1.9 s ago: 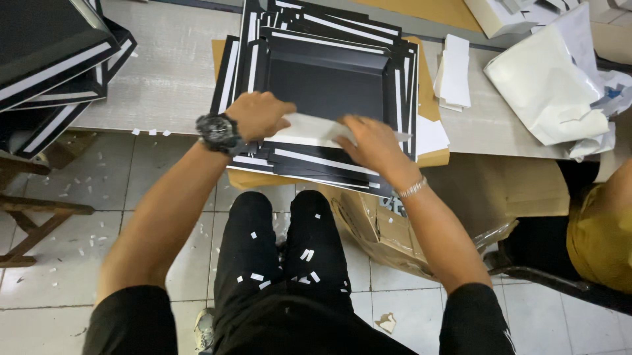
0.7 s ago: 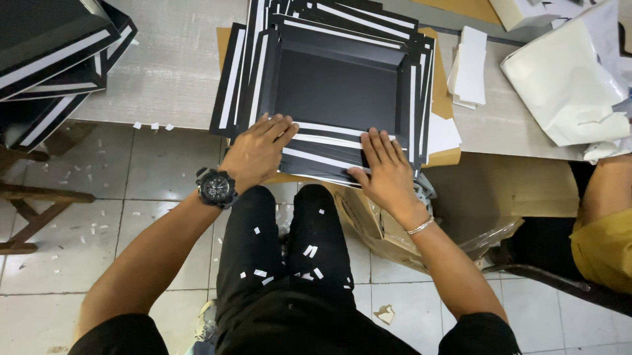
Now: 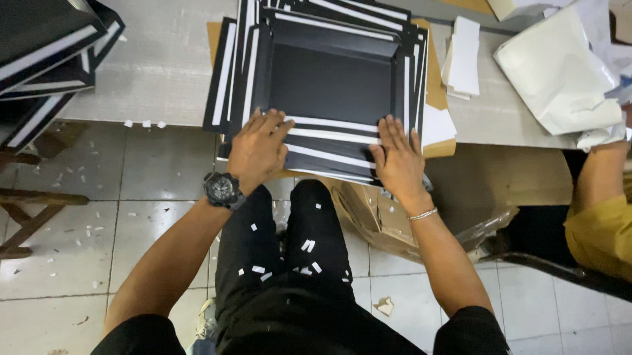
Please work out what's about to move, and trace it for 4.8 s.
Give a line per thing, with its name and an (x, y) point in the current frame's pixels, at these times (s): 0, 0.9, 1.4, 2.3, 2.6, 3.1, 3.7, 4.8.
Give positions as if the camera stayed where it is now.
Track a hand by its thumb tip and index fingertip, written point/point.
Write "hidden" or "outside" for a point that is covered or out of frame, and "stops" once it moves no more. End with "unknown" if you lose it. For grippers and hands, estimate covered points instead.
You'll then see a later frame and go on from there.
black and white cardboard box tray: (332, 81) (329, 97) (328, 100) (315, 116) (323, 118) (334, 107) (360, 103) (349, 139)
left hand: (284, 142)/(293, 124) (275, 151)/(252, 148) (264, 140)/(240, 130) (341, 189)/(358, 176) (346, 200)/(363, 188) (364, 144)/(384, 131) (399, 151)/(424, 119) (374, 150)/(401, 142)
right hand: (371, 145)/(380, 121) (396, 160)/(404, 160) (396, 168)/(395, 169) (419, 171)/(411, 156) (399, 168)/(396, 160) (475, 133)/(442, 115) (425, 136)/(428, 131) (471, 151)/(486, 143)

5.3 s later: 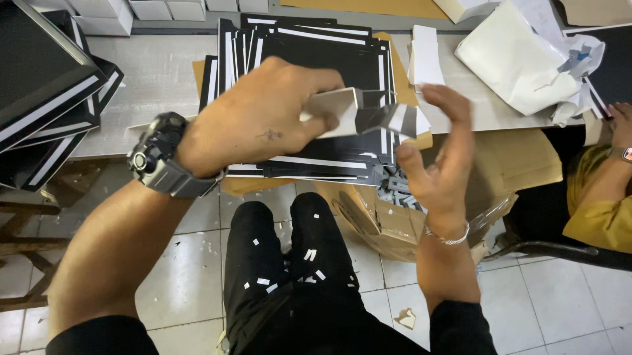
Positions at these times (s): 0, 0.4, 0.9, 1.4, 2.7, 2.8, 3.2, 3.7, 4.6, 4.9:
black and white cardboard box tray: (301, 118) (295, 136) (286, 138) (285, 135) (290, 119) (288, 111) (357, 86) (329, 114) (313, 101) (302, 106)
left hand: (332, 120)/(327, 113) (331, 156)/(330, 153) (330, 165)/(341, 162) (337, 175)/(343, 172) (298, 154)/(311, 146) (286, 149)/(302, 133) (211, 136)/(241, 108) (287, 153)/(287, 116) (312, 111)/(307, 110) (295, 126)/(292, 121)
right hand: (405, 142)/(425, 95) (355, 169)/(357, 156) (352, 179)/(361, 169) (355, 189)/(361, 174) (384, 116)/(396, 66) (393, 94)/(419, 51) (449, 58)/(458, 54) (384, 56)/(406, 37) (338, 88)/(335, 91) (316, 103)/(314, 106)

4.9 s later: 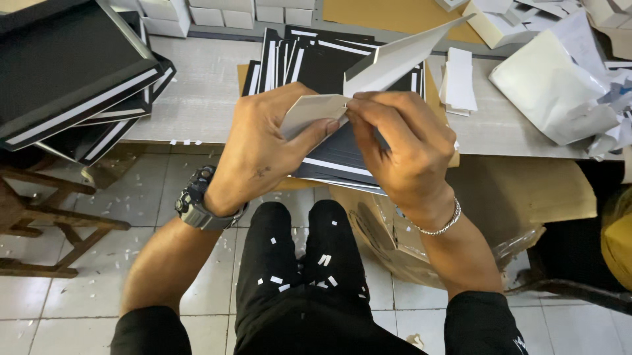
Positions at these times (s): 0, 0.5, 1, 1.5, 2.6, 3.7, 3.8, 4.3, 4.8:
black and white cardboard box tray: (346, 104) (340, 110) (325, 131) (336, 158) (349, 164) (346, 159) (347, 159) (317, 129) (281, 194)
left hand: (337, 122)/(334, 117) (329, 130)/(326, 125) (302, 143)/(299, 135) (307, 212)/(305, 201) (298, 230)/(296, 222) (292, 224)/(292, 213) (287, 222)/(284, 212) (251, 174)/(239, 162) (122, 260)/(167, 229)
right hand: (359, 102)/(357, 105) (355, 107)/(348, 117) (389, 140)/(440, 104) (319, 192)/(345, 179) (301, 209)/(335, 197) (300, 198)/(323, 195) (303, 199)/(321, 193) (322, 145)/(339, 112) (359, 127)/(364, 144)

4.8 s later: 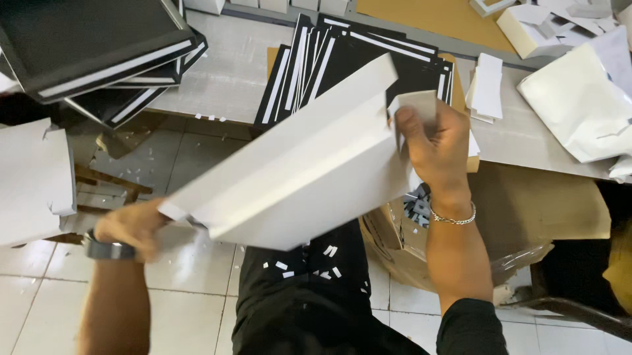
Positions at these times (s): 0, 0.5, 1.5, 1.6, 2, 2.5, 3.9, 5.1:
black and white cardboard box tray: (306, 173) (279, 218) (289, 220) (281, 211) (299, 217) (311, 223) (315, 227) (316, 204)
left hand: (145, 219)/(190, 195) (301, 179)/(283, 187) (293, 187)/(284, 194) (282, 181)/(279, 187) (296, 204)/(313, 196) (308, 222)/(321, 220) (324, 240)/(322, 235) (284, 202)/(289, 179)
right hand: (393, 113)/(394, 132) (353, 150)/(356, 142) (344, 184)/(346, 184) (355, 214)/(353, 219) (326, 207)/(327, 182) (328, 231)/(334, 233) (335, 240)/(345, 238) (381, 188)/(388, 159)

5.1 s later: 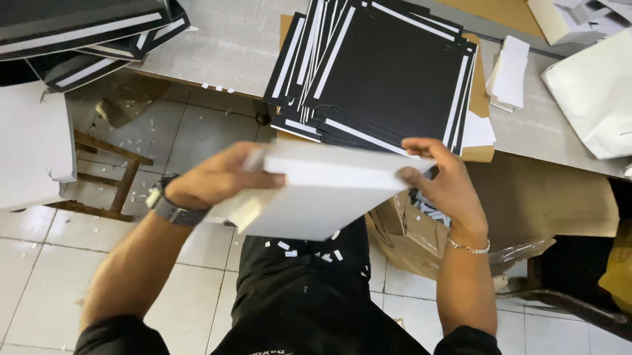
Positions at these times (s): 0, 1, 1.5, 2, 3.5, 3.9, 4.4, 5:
black and white cardboard box tray: (326, 187) (319, 191) (314, 201) (316, 200) (355, 185) (356, 187) (360, 193) (356, 187)
left hand: (295, 183)/(299, 159) (316, 191)/(306, 174) (319, 189)/(308, 174) (324, 179)/(315, 176) (323, 213)/(318, 209) (324, 216)/(318, 214) (323, 212)/(319, 210) (318, 189)/(314, 188)
right hand: (395, 174)/(403, 145) (363, 142)/(373, 124) (333, 172)/(335, 176) (353, 163)/(353, 168) (343, 190)/(354, 194) (341, 193)/(352, 198) (340, 200)/(352, 199) (324, 175)/(335, 173)

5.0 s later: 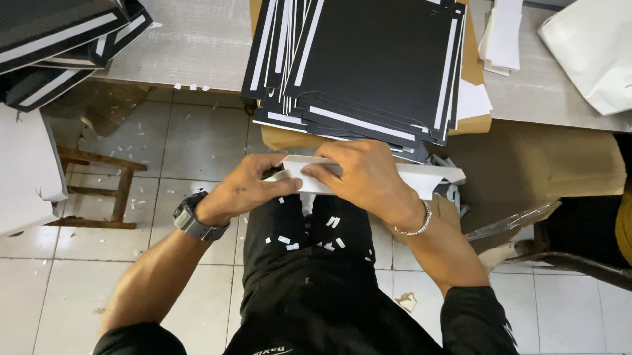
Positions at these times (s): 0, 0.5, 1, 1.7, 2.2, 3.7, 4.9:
black and white cardboard box tray: (346, 177) (316, 181) (295, 191) (289, 222) (274, 208) (292, 186) (296, 188)
left hand: (306, 184)/(302, 183) (276, 161)/(283, 145) (304, 161)/(318, 145) (312, 172)/(318, 160) (279, 174)/(290, 149) (321, 175)/(326, 160) (325, 183)/(325, 163)
right hand: (310, 169)/(321, 165) (312, 146)/(319, 142) (343, 138)/(344, 116) (332, 142)/(335, 149) (377, 178)/(386, 199) (333, 166)/(337, 165) (337, 176)/(333, 160)

